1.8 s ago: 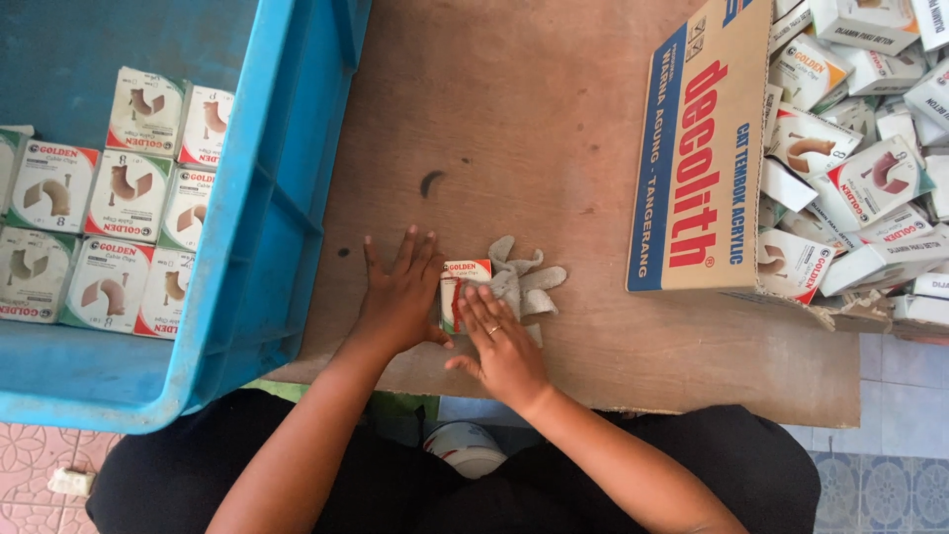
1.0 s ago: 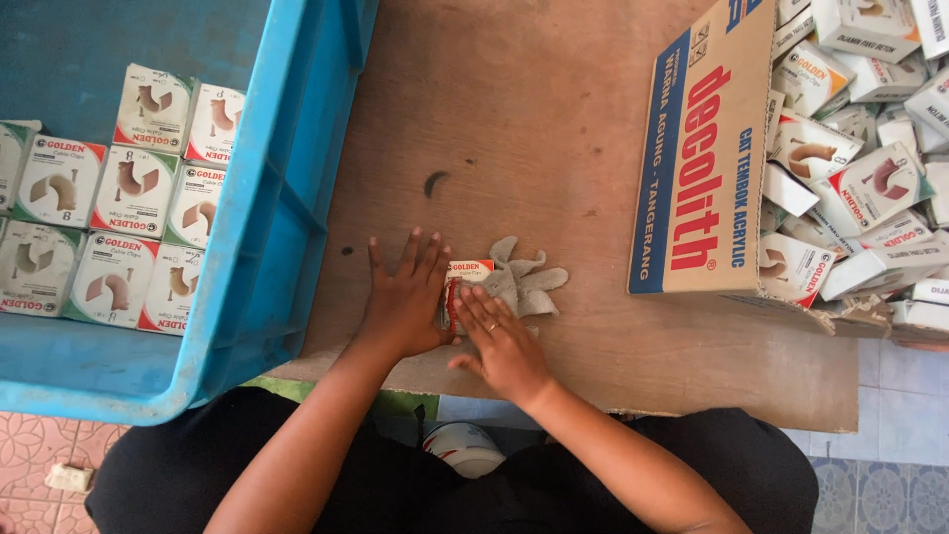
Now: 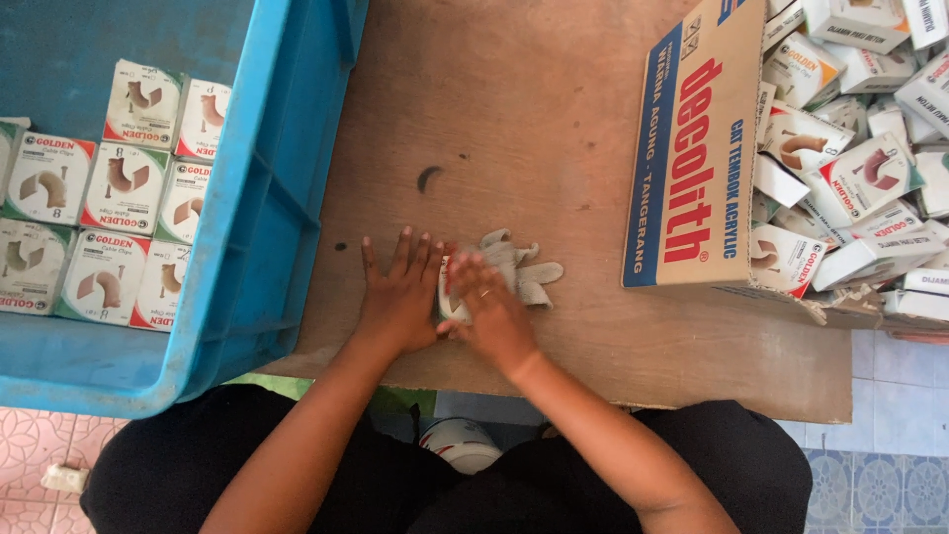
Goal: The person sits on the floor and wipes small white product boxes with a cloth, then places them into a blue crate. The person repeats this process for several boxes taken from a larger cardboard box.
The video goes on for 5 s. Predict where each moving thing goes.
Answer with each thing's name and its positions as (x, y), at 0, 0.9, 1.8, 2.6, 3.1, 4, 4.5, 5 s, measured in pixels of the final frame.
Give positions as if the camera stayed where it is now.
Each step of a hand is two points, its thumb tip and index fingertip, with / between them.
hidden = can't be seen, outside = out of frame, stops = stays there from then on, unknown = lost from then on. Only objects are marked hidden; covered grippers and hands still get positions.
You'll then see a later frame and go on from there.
right hand: (435, 330)/(450, 268) (443, 346)/(455, 280) (439, 363)/(447, 299) (438, 374)/(446, 305) (458, 353)/(468, 295) (444, 317)/(458, 261) (435, 328)/(440, 276) (480, 291)/(471, 269)

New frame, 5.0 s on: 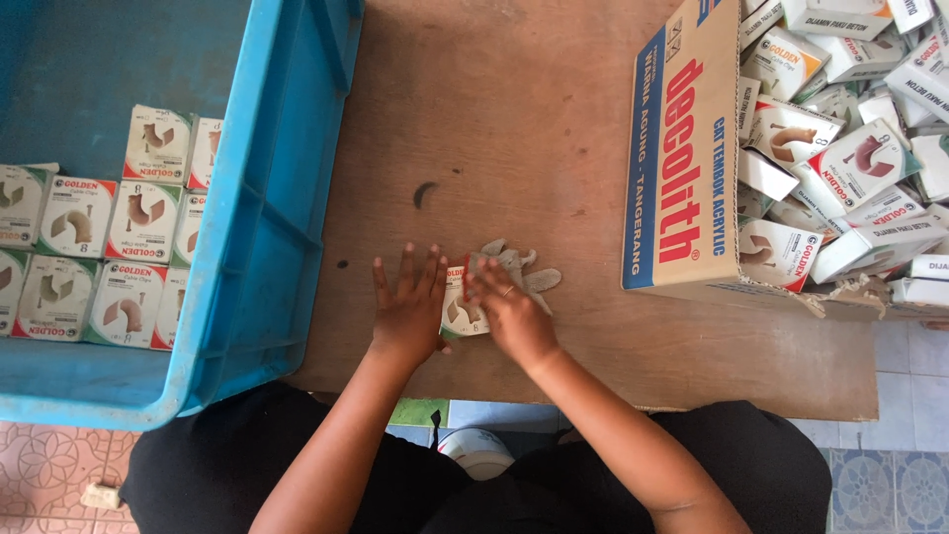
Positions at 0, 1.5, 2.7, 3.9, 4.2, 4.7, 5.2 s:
grey knit glove wiping cloth with red cuff: (507, 282) (513, 263) (516, 271) (512, 286) (507, 273) (508, 280) (503, 286)
left hand: (448, 351)/(443, 261) (458, 291)/(456, 261) (463, 348)/(466, 308) (456, 349)/(457, 275) (458, 355)/(454, 271) (458, 353)/(449, 269) (458, 339)/(439, 270)
right hand: (477, 301)/(467, 280) (469, 322)/(465, 278) (477, 344)/(477, 339) (500, 333)/(477, 326) (496, 301)/(462, 277) (466, 311)/(458, 277) (441, 328)/(457, 273)

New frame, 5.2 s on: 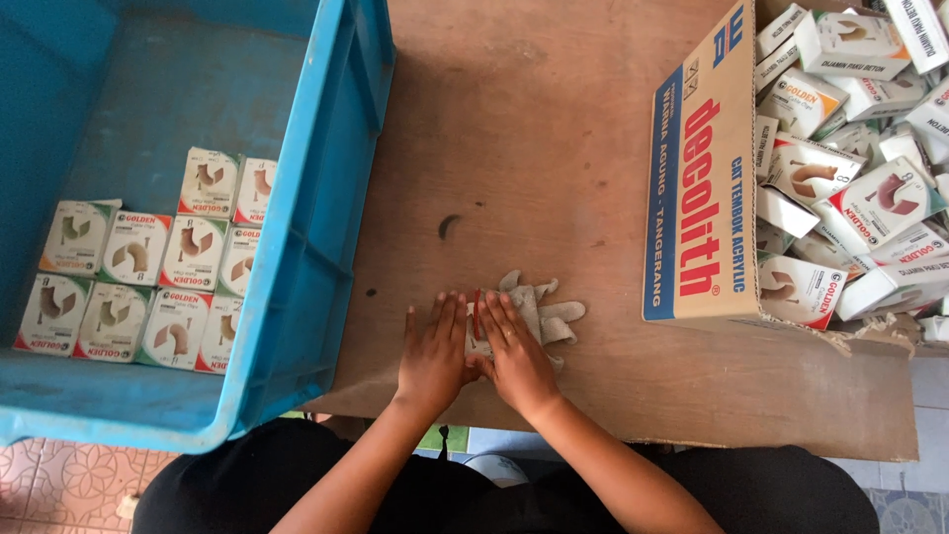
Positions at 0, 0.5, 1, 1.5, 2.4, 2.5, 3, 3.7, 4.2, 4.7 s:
left hand: (479, 368)/(462, 300) (467, 385)/(464, 302) stops
right hand: (462, 357)/(479, 304) (455, 363)/(482, 299) (457, 362)/(480, 300) (454, 368)/(477, 301) (456, 402)/(467, 330) (444, 379)/(459, 308) (456, 385)/(454, 310) (469, 393)/(457, 323) (477, 430)/(462, 350) (475, 424)/(464, 344)

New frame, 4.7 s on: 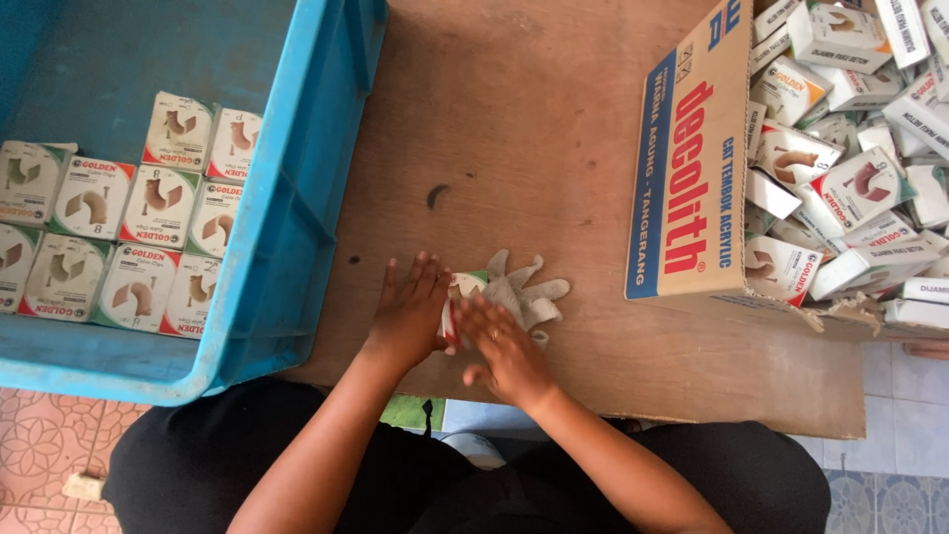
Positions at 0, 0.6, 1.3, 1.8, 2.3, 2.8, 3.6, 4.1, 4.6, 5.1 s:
right hand: (462, 392)/(452, 313) (439, 351)/(452, 283) (459, 335)/(472, 273) (445, 343)/(458, 282) (440, 344)/(463, 282) (438, 347)/(461, 283) (735, 478)/(715, 396) (444, 378)/(457, 311) (453, 354)/(461, 295) (442, 358)/(455, 289)

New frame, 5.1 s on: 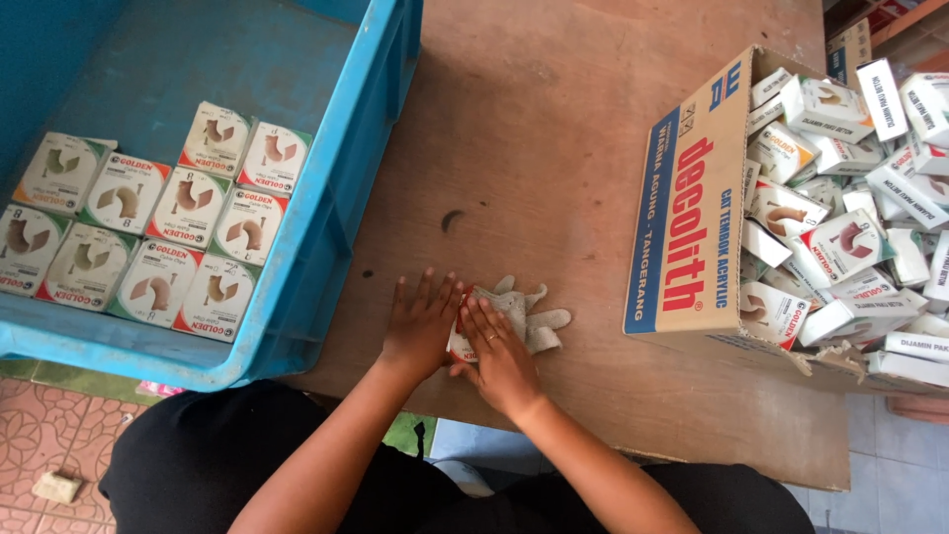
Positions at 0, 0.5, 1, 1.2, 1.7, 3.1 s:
right hand: (444, 377)/(461, 311) (448, 398)/(453, 327) (459, 394)/(456, 341) (454, 354)/(461, 308) (445, 354)/(452, 309) (471, 355)/(456, 335)

